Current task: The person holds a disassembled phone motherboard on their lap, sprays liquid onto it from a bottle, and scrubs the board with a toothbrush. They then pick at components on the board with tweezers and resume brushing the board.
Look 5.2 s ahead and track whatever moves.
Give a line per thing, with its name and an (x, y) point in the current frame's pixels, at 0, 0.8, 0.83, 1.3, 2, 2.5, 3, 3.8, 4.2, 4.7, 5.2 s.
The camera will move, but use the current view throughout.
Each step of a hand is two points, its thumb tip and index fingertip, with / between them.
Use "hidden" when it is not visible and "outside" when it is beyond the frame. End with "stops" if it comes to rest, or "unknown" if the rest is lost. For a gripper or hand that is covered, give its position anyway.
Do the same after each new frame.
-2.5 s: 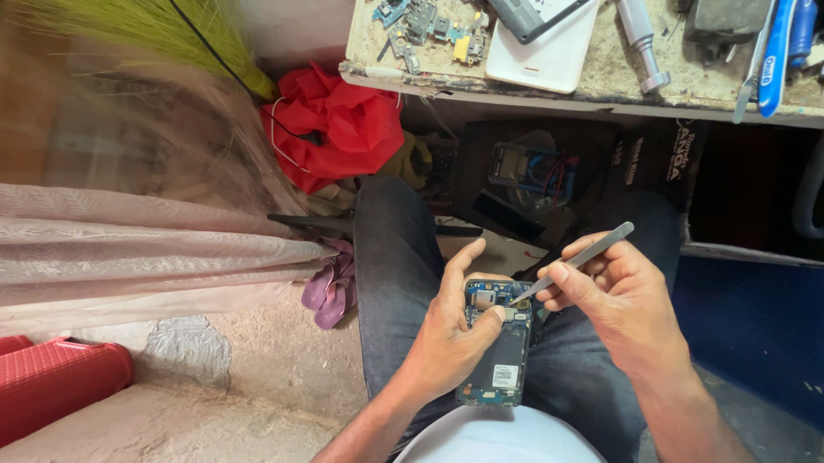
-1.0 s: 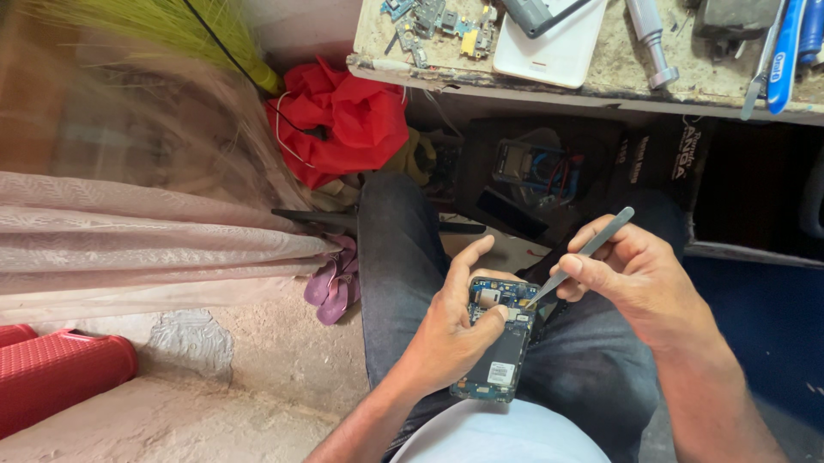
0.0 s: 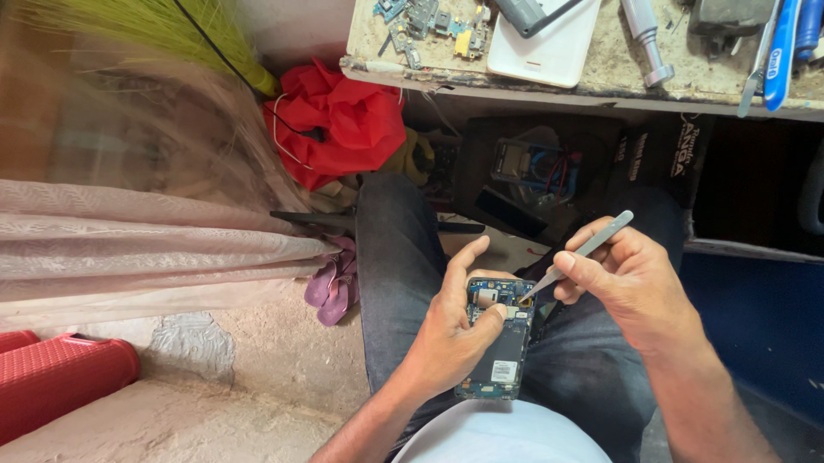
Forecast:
disassembled phone with exposed motherboard: (497, 338) (498, 337) (498, 337) (500, 336) (503, 337) (502, 336) (500, 336) (501, 337) (499, 337) (500, 337) (511, 327)
metal tweezers: (577, 256) (576, 255) (576, 255) (578, 257) (576, 257) (586, 256) (583, 256) (585, 256) (585, 258) (589, 261) (588, 273)
left hand: (498, 312)/(483, 239) (497, 309)/(480, 240) (497, 309)/(480, 239) (500, 307)/(479, 242) (502, 308)/(483, 243) (501, 309)/(485, 243) (499, 309)/(484, 244) (509, 309)/(487, 245) (510, 310)/(489, 246) (512, 308)/(491, 251) (511, 299)/(479, 237)
right hand: (568, 260)/(571, 246) (569, 258)/(571, 246) (569, 258)/(571, 246) (570, 259)/(573, 249) (571, 265)/(571, 252) (579, 261)/(580, 250) (578, 260)/(579, 250) (578, 262)/(579, 254) (579, 263)/(580, 254) (587, 265)/(589, 253) (582, 267)/(564, 273)

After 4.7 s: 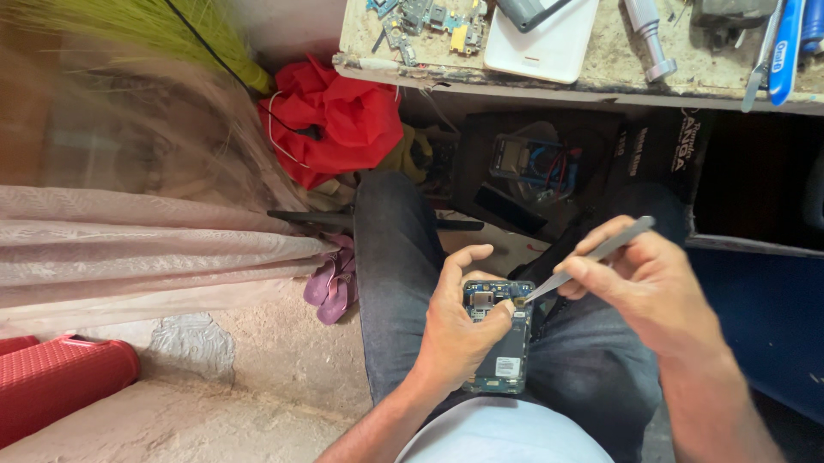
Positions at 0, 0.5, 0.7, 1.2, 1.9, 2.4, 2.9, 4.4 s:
disassembled phone with exposed motherboard: (497, 337) (508, 328) (510, 335) (507, 334) (517, 353) (518, 351) (481, 318) (474, 279)
metal tweezers: (587, 260) (586, 271) (573, 275) (563, 283) (573, 296) (570, 288) (602, 263) (763, 15)
left hand: (509, 308)/(488, 250) (508, 299)/(475, 236) (509, 299)/(473, 235) (509, 302)/(470, 234) (502, 307)/(483, 252) (501, 306)/(478, 250) (461, 280)/(440, 226) (453, 249)/(437, 200)
right hand: (585, 264)/(586, 251) (580, 266)/(562, 273) (553, 283)/(538, 281) (535, 292)/(532, 292) (547, 293)/(543, 302) (546, 290)/(541, 299) (590, 279)/(580, 240) (504, 297)/(488, 293)

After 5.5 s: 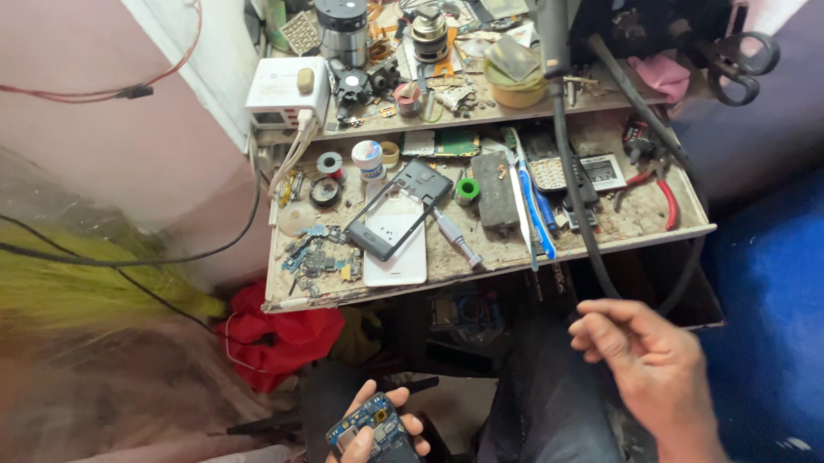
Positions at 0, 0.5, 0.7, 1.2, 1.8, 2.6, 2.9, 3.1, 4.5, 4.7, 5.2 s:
disassembled phone with exposed motherboard: (382, 444) (385, 440) (382, 442) (387, 444) (387, 445) (394, 448) (400, 444) (415, 451) (423, 456) (424, 455) outside
blue and white toothbrush: (528, 193) (528, 193) (528, 193) (528, 193) (528, 193) (528, 193) (528, 193) (528, 193) hidden (636, 272) (486, 383)
dark gray rectangular block: (494, 189) (494, 189) (494, 189) (494, 189) (500, 189) (498, 212) stops
left hand: (364, 426)/(371, 381) (372, 420)/(376, 376) (371, 421)/(373, 378) (377, 423)/(380, 377) (374, 424)/(377, 382) (382, 426)/(384, 384) (384, 415)/(388, 374) (390, 407)/(399, 364) (408, 409)/(426, 366) (408, 407)/(428, 364) (424, 423)/(443, 376)
right hand: (598, 320)/(590, 304) (627, 208)/(628, 197) (613, 205)/(616, 194) (557, 217)/(562, 200) (496, 220)/(523, 181) (533, 240)/(544, 209) (541, 255)/(539, 240) (524, 325)/(511, 303) (642, 252)/(634, 249) (632, 318)/(621, 313) (559, 373)/(523, 354)

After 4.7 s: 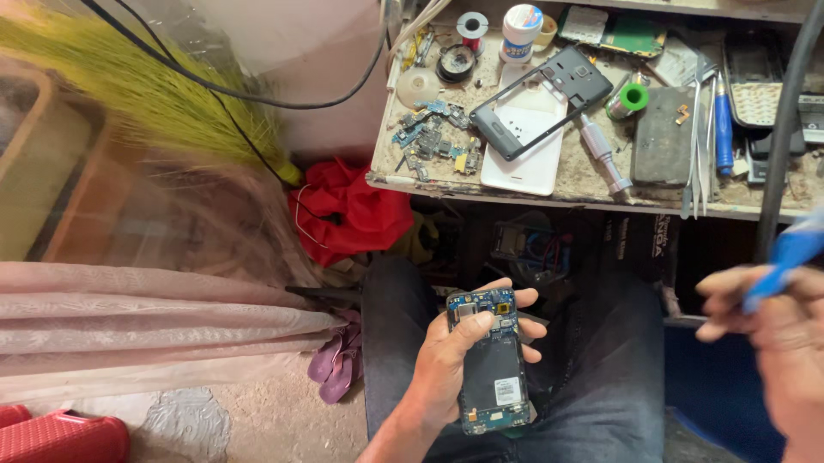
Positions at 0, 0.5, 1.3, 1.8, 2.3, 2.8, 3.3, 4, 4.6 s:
disassembled phone with exposed motherboard: (488, 361) (498, 378) (495, 397) (480, 395) (474, 377) (490, 357) (485, 346) (453, 316) (451, 312)
blue and white toothbrush: (792, 255) (570, 319) (628, 312) (597, 293) (601, 291) (554, 332) (519, 344) (564, 377) (580, 375)
left hand: (487, 315)/(509, 282) (501, 334)/(523, 298) (501, 352)/(533, 321) (488, 351)/(522, 324) (473, 327)/(502, 297) (434, 292)/(479, 267) (408, 293)/(470, 260) (372, 280)/(428, 237) (373, 272)/(427, 235)
right hand: (754, 302)/(739, 294) (648, 332)/(618, 302) (698, 321)/(650, 290) (645, 302)/(613, 280) (666, 315)/(632, 282) (625, 348)/(597, 315) (593, 368)/(568, 334) (609, 410)/(595, 379) (628, 404)/(614, 378)

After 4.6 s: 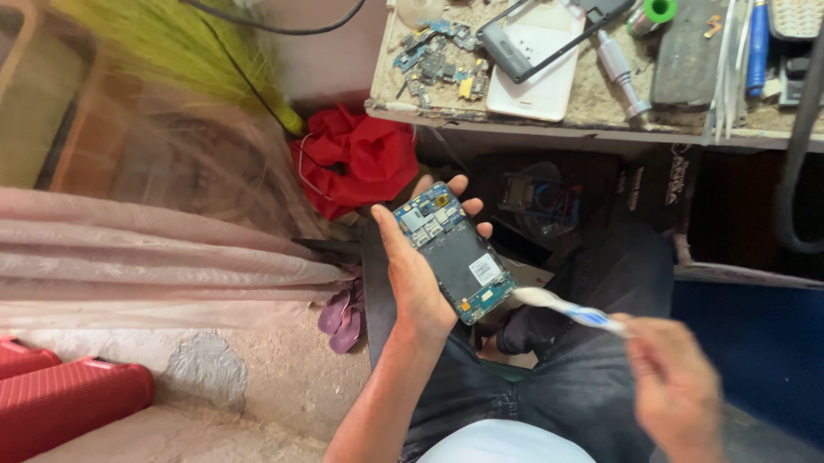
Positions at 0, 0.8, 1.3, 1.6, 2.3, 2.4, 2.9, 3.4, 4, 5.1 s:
disassembled phone with exposed motherboard: (453, 252) (463, 256) (474, 259) (477, 258) (476, 256) (466, 254) (459, 254) (475, 261) (509, 310) (518, 318)
blue and white toothbrush: (582, 314) (609, 305) (599, 312) (562, 315) (540, 314) (567, 301) (628, 277) (599, 271) (552, 205) (594, 251)
left hand: (374, 210)/(430, 174) (389, 203)/(451, 180) (398, 203)/(463, 176) (404, 202)/(467, 175) (402, 203)/(460, 176) (400, 202)/(458, 175) (381, 201)/(442, 180) (396, 212)/(454, 180) (491, 305)/(516, 289) (524, 321)/(521, 289)
right hand: (628, 344)/(616, 320) (662, 314)/(633, 289) (660, 323)/(632, 296) (633, 325)/(601, 298) (614, 313)/(583, 286) (617, 313)/(585, 285) (654, 320)/(633, 302) (543, 325)/(530, 315) (553, 259)/(535, 256) (554, 296)/(558, 289)

